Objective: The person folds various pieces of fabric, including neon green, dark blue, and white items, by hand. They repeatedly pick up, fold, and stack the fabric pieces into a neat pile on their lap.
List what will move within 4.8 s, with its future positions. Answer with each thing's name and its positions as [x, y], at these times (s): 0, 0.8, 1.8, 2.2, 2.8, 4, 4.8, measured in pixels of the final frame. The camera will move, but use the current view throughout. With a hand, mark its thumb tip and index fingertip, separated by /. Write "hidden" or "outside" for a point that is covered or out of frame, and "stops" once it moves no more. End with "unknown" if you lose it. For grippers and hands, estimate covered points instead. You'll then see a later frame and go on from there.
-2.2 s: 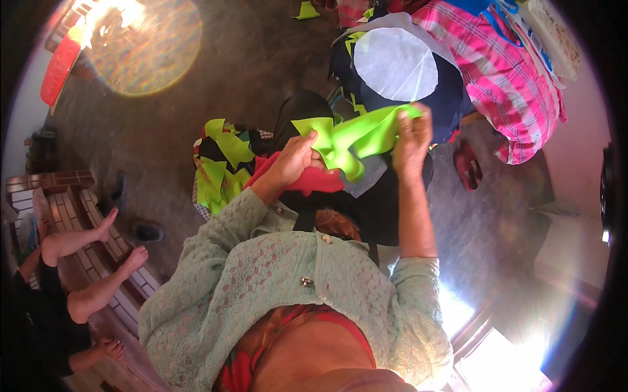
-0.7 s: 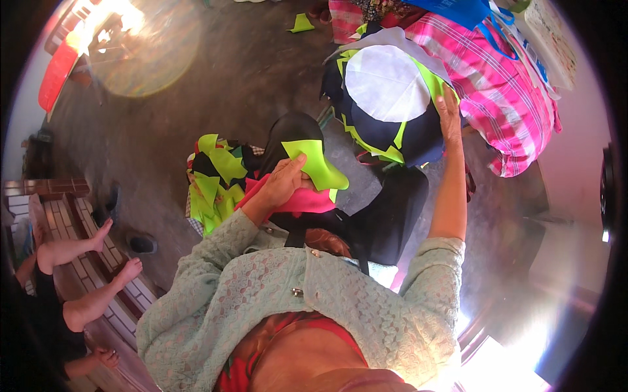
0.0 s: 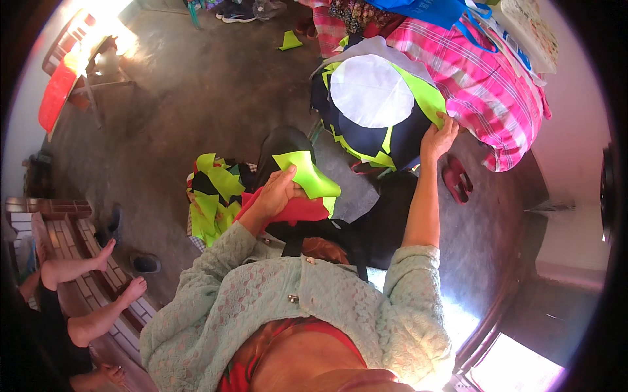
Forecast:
neon green fabric piece: [308, 175] [311, 175] [403, 122] [402, 123] [415, 121] stops
neon green fabric piece: [330, 205] [330, 205] [330, 205] [330, 205] [320, 195] hidden [314, 177]
left hand: [291, 166]/[311, 169] [289, 164]/[307, 165] [369, 143]/[390, 128] [315, 119]/[320, 110] [303, 106]/[303, 100] [331, 127]/[327, 120] [313, 118]/[313, 113]
right hand: [436, 126]/[440, 114] [434, 146]/[437, 137] [430, 159]/[429, 155] [384, 168]/[381, 162] [336, 202]/[334, 195] [327, 204]/[322, 195] [317, 176]/[306, 166]

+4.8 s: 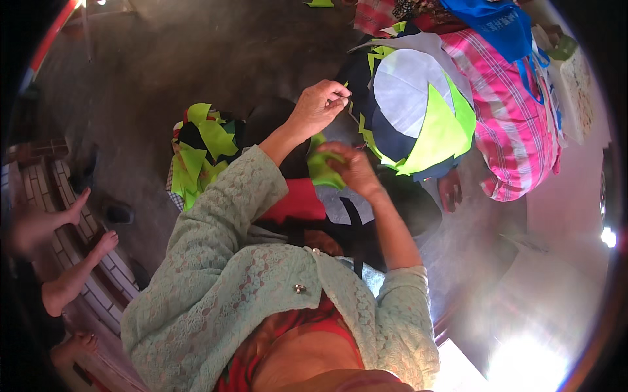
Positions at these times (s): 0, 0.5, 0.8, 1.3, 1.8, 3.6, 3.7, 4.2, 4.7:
neon green fabric piece: [326, 165] [403, 100] [402, 104] stops
teal green fabric piece: hidden hidden hidden hidden hidden hidden hidden [235, 169] [210, 177]
dark blue fabric piece: hidden hidden hidden hidden hidden hidden hidden [227, 157] [194, 162]
left hand: [345, 100]/[346, 94] [344, 98]/[343, 92] [344, 99]/[344, 92] [347, 100]/[348, 95] [333, 75]/[337, 68] [234, 132]/[206, 138] [228, 137]/[210, 139] [205, 166]/[205, 171] [184, 174]/[187, 171]
right hand: [329, 164]/[321, 150] [424, 105]/[439, 96] [420, 120]/[441, 106] [400, 90]/[424, 67] [399, 94]/[420, 71] [397, 95]/[418, 73] [397, 95]/[418, 73] [398, 95]/[418, 72] [395, 90]/[414, 68]

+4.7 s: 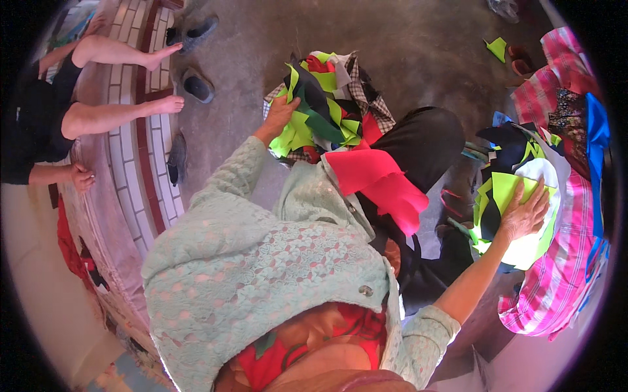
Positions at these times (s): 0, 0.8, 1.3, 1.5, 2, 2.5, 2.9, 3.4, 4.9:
neon green fabric piece: [292, 86] [333, 2] [488, 180] [475, 184] [451, 173] [420, 140] [415, 114] [426, 131] [546, 195]
teal green fabric piece: [320, 120] [383, 92] [449, 235] [435, 227] [426, 218] [389, 179] [391, 178] [389, 178] hidden
dark blue fabric piece: [316, 96] [401, 55] [485, 234] [476, 236] [459, 218] [420, 189] [422, 188] [433, 178] [421, 178]
pale gray fabric piece: hidden hidden [492, 264] [475, 262] [461, 247] [439, 219] [442, 220] [391, 198] [386, 193]
neon green fabric piece: hidden [347, 82] [420, 205] [409, 210] [399, 205] [371, 182] stops
left hand: [299, 100]/[302, 98] [343, 29]/[355, 19] [473, 213]/[476, 209] [460, 215]/[466, 211] [450, 169]/[454, 179] [414, 104]/[427, 116] [390, 67]/[418, 71] [403, 90]/[431, 100] [547, 183]/[554, 151]
right hand: [522, 182]/[544, 178] [511, 219]/[535, 203] [480, 284]/[486, 219] [458, 244]/[475, 220] [458, 217]/[467, 209] [432, 196]/[434, 183] [432, 198]/[436, 189] [391, 186]/[415, 180] [401, 190]/[413, 172]

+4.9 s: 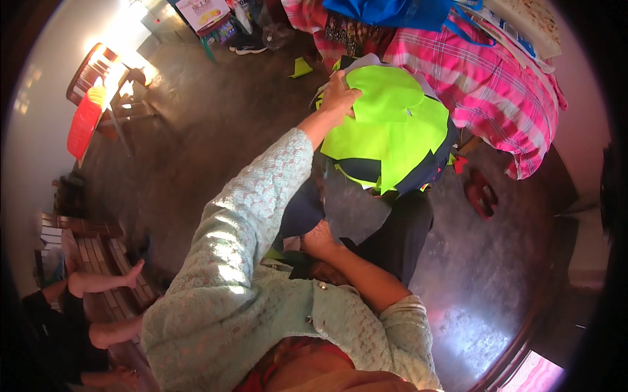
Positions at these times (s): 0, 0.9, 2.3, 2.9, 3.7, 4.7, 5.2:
neon green fabric piece: [381, 94] [399, 90] stops
neon green fabric piece: hidden [266, 206] [283, 140] [364, 100] [357, 114] stops
teal green fabric piece: hidden [292, 232] hidden hidden hidden [291, 229] [278, 221]
dark blue fabric piece: [302, 211] [308, 199] [289, 211] [290, 208] [290, 204] [314, 202] [304, 203]
pale gray fabric piece: [292, 242] [331, 221] [283, 245] [285, 243] [287, 241] [347, 204] [349, 204]
left hand: [361, 93]/[343, 73] [260, 217]/[260, 210] [263, 131]/[267, 114] [396, 103]/[388, 89] [254, 153]/[256, 146] [274, 223]/[267, 214] [251, 204]/[249, 200]
right hand: [301, 231]/[292, 214] [302, 215]/[307, 203] [280, 246]/[277, 213] [277, 242]/[275, 212] [287, 242]/[280, 209] [325, 202]/[332, 199] [336, 193]/[330, 217]

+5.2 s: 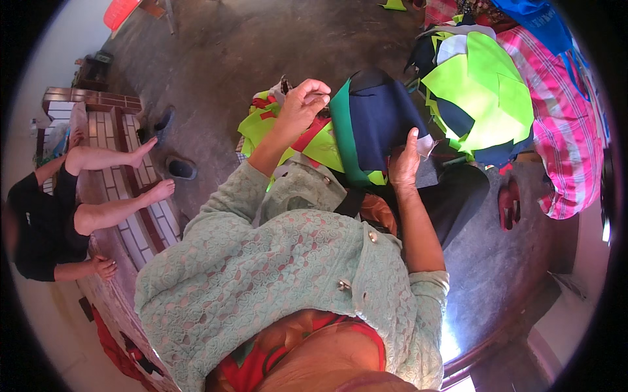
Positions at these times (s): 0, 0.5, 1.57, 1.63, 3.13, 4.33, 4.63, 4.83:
teal green fabric piece: [343, 129] [348, 134] [359, 53] [369, 46] [465, 62] stops
dark blue fabric piece: [381, 122] [382, 123] [357, 126] [359, 124] [362, 120] [390, 123] stops
pale gray fabric piece: [425, 145] [425, 145] [356, 164] [358, 163] [364, 161] [418, 145] [431, 141] [431, 143]
left hand: [330, 99]/[329, 94] [356, 130]/[337, 121] [346, 23]/[353, 15] [363, 14]/[369, 3] [405, 36]/[409, 29] [364, 130]/[371, 118] [373, 142]/[383, 130] [375, 137]/[388, 121]
right hand: [418, 128]/[400, 148] [415, 128]/[401, 146] [354, 153]/[353, 130] [353, 153]/[349, 131] [358, 153]/[357, 141] [426, 129]/[410, 118] [422, 129]/[407, 120] [419, 129]/[408, 120]

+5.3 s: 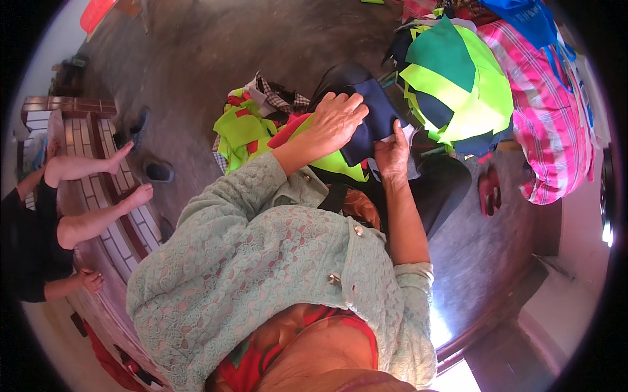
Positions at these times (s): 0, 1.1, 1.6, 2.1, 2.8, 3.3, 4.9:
dark blue fabric piece: [373, 118] [362, 110] [341, 77] [330, 84] [509, 32] [556, 51] [468, 43]
pale gray fabric piece: [407, 134] [414, 135] [364, 127] [365, 135] [347, 118] [331, 121] [374, 121]
left hand: [357, 120]/[361, 115] [316, 90]/[320, 86] [295, 66]/[296, 58] [297, 50]/[285, 35] outside unknown
right hand: [398, 120]/[389, 111] [404, 121]/[398, 109] [385, 123]/[385, 113] [372, 129]/[375, 120] [339, 141]/[345, 121] [334, 141]/[335, 123] [379, 127]/[376, 110]

